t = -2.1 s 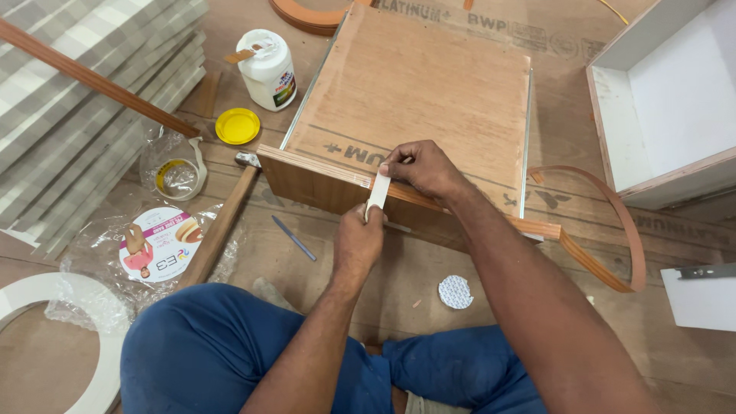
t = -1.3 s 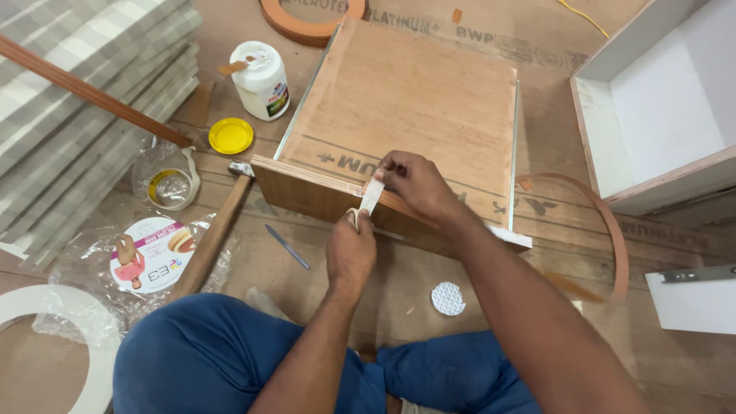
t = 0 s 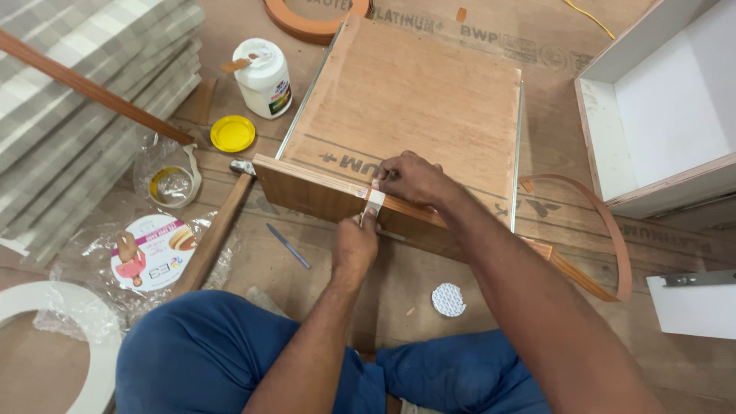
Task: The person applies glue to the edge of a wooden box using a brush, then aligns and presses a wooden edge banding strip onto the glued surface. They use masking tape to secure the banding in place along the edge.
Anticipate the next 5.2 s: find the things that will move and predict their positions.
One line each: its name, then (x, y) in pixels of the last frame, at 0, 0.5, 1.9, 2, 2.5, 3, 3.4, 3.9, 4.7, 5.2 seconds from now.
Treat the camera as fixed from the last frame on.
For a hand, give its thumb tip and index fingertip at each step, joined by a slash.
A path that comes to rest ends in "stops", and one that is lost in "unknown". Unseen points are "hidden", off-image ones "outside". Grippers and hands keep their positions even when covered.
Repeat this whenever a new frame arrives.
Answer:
masking tape roll: (362, 219) (361, 224) (372, 232) (372, 230) (386, 242) (378, 245) (401, 215) (461, 219) (523, 220) (526, 220)
long curled wood-grain edge banding strip: (581, 277) (581, 267) (585, 278) (585, 278) (585, 278) (585, 278) (607, 303) (612, 301) (610, 306) (606, 297)
left hand: (372, 211)/(374, 229) (370, 214)/(376, 231) (370, 209)/(377, 237) (370, 211)/(377, 236) (385, 235)/(387, 249) (397, 248)/(387, 244) (430, 239)/(416, 218) (474, 251)/(474, 231) (539, 253)/(534, 227) (536, 250)/(539, 229)
right hand: (374, 187)/(380, 182) (371, 182)/(379, 179) (369, 208)/(379, 191) (368, 210)/(377, 188) (366, 212)/(376, 185) (373, 213)/(381, 191) (519, 260)/(522, 243) (539, 259)/(542, 242) (541, 264)/(540, 241) (536, 260)/(536, 244)

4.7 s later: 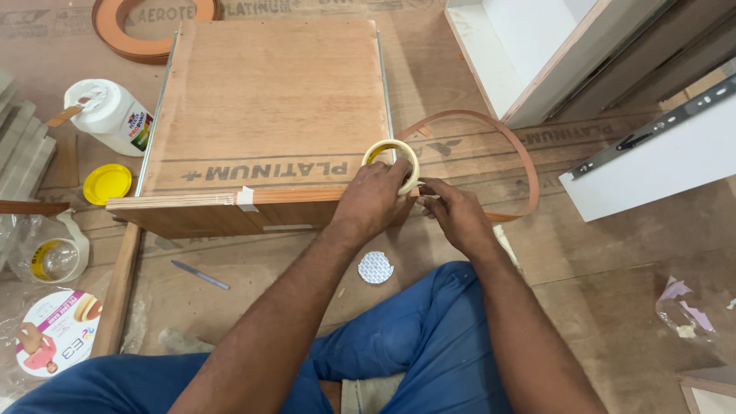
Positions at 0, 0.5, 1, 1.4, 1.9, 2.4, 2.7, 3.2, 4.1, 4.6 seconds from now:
masking tape roll: (391, 166) (396, 164) (396, 164) (372, 150) (381, 194) (385, 166) (395, 162) (405, 167) (393, 231) (396, 229)
long curled wood-grain edge banding strip: (497, 217) (492, 210) (478, 213) (477, 216) (478, 218) (480, 215) (479, 213) (477, 210) (488, 210) (445, 197)
left hand: (414, 192)/(404, 169) (413, 190)/(411, 169) (415, 192)/(411, 167) (399, 168)/(379, 140) (397, 223)/(398, 189) (402, 200)/(398, 169) (415, 190)/(411, 163) (410, 197)/(419, 174) (402, 244)/(401, 223) (407, 243)/(409, 225)
right hand: (426, 200)/(421, 179) (422, 199)/(419, 184) (421, 217)/(421, 182) (420, 221)/(414, 183) (425, 214)/(431, 182) (422, 219)/(424, 188) (422, 220)/(426, 191) (420, 219)/(428, 187) (436, 191)/(427, 193) (418, 204)/(421, 172)

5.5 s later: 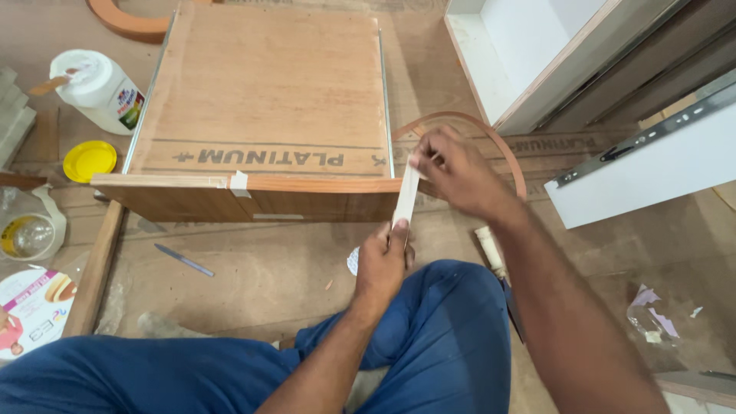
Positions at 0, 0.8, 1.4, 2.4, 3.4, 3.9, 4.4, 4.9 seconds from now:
masking tape roll: (397, 238) (399, 217) (400, 213) (393, 215) (395, 217) (405, 242) (372, 186) (376, 179)
long curled wood-grain edge banding strip: (514, 173) (514, 173) (514, 173) (514, 173) (514, 173) (514, 173) (514, 173) (506, 231)
left hand: (401, 219)/(410, 239) (404, 206)/(413, 222) (405, 206)/(414, 221) (400, 201)/(410, 217) (401, 200)/(411, 218) (404, 213)/(413, 230) (387, 214)/(386, 185) (389, 213)/(389, 181)
right hand: (409, 158)/(421, 159) (402, 160)/(412, 158) (403, 162)/(409, 159) (405, 155)/(400, 166) (401, 196)/(403, 180) (397, 200)/(397, 169) (418, 226)/(431, 179) (416, 218)/(420, 177)

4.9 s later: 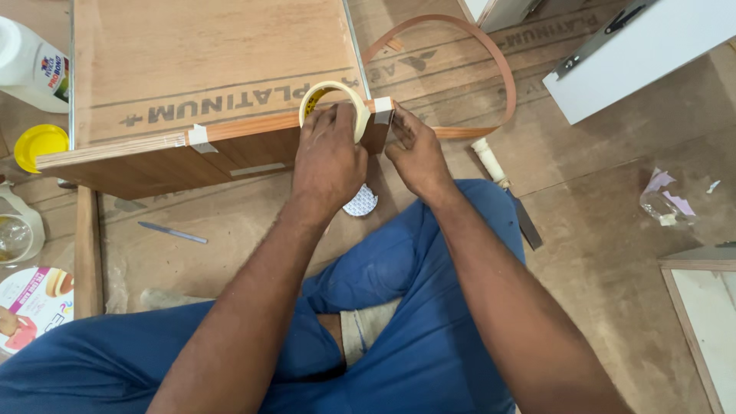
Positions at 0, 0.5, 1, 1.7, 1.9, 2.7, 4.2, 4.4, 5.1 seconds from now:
masking tape roll: (333, 112) (295, 135) (281, 190) (231, 169) (180, 122) (71, 192) (205, 179) (215, 172) (242, 174)
long curled wood-grain edge banding strip: (454, 133) (460, 138) (310, 140) stops
left hand: (356, 147)/(349, 112) (327, 165)/(310, 135) (309, 206)/(290, 179) (272, 184)/(243, 166) (224, 158)/(203, 127) (124, 188)/(76, 169) (215, 173)/(235, 183) (224, 174)/(243, 184) (239, 166)/(260, 178)
right hand: (390, 149)/(388, 102) (400, 141)/(399, 101) (387, 141)/(391, 102) (352, 131)/(350, 111) (358, 140)/(351, 112) (270, 150)/(266, 113) (196, 150)/(213, 139) (205, 136)/(229, 137) (209, 119)/(224, 119)

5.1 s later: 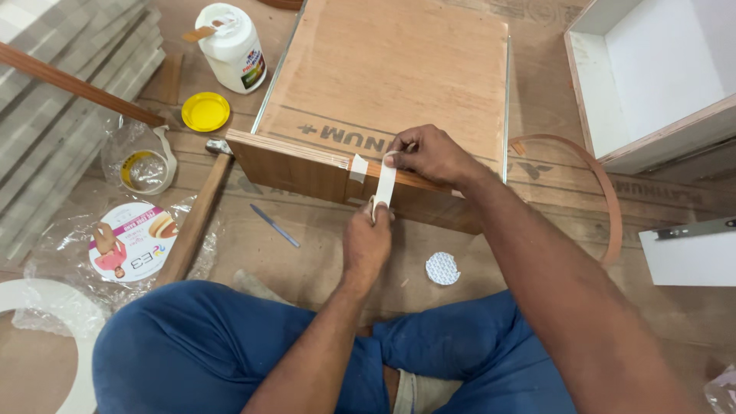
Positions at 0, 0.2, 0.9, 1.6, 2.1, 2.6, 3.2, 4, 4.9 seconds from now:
masking tape roll: (378, 212) (377, 210) (377, 212) (395, 255) (408, 225) (408, 216) (406, 218) (407, 219) (416, 251)
left hand: (383, 205)/(389, 220) (381, 199)/(388, 218) (380, 195)/(388, 218) (391, 215)/(400, 236) (426, 237)/(430, 224) (418, 215)/(425, 233) (409, 210)/(420, 229) (407, 205)/(414, 228) (424, 240)/(428, 253)
right hand: (384, 161)/(391, 164) (386, 167)/(387, 162) (378, 166)/(387, 168) (374, 198)/(388, 162) (413, 212)/(422, 205) (420, 181)/(427, 177) (412, 170)/(425, 168) (413, 195)/(424, 180) (421, 218)/(428, 180)

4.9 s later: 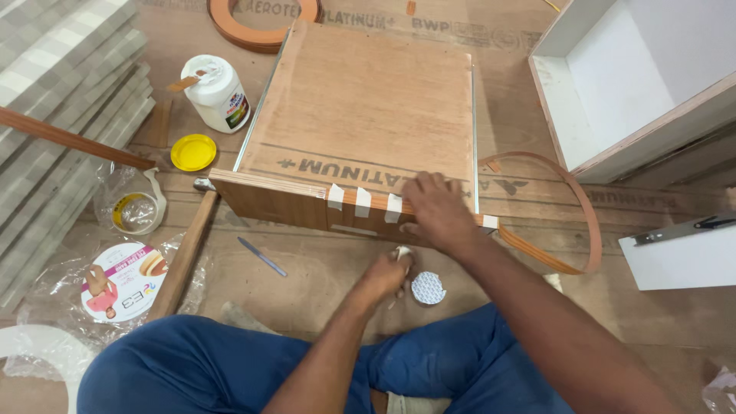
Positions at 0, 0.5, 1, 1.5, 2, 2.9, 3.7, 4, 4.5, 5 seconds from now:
masking tape roll: (401, 265) (417, 237) (417, 232) (411, 238) (407, 243) (418, 254) (447, 263) (435, 245) stops
left hand: (409, 254)/(414, 266) (435, 251)/(432, 249) (420, 234)/(431, 245) (418, 235)/(426, 250) (413, 233)/(424, 251) (416, 243)/(421, 262) (457, 257)/(462, 272) (442, 238)/(449, 260) stops
right hand: (403, 233)/(408, 195) (432, 196)/(439, 199) (421, 193)/(429, 192) (418, 200)/(421, 196) (412, 195)/(419, 191) (411, 228)/(423, 194) (459, 202)/(465, 203) (447, 203)/(451, 201) (444, 201)/(449, 198) (434, 206)/(439, 199)

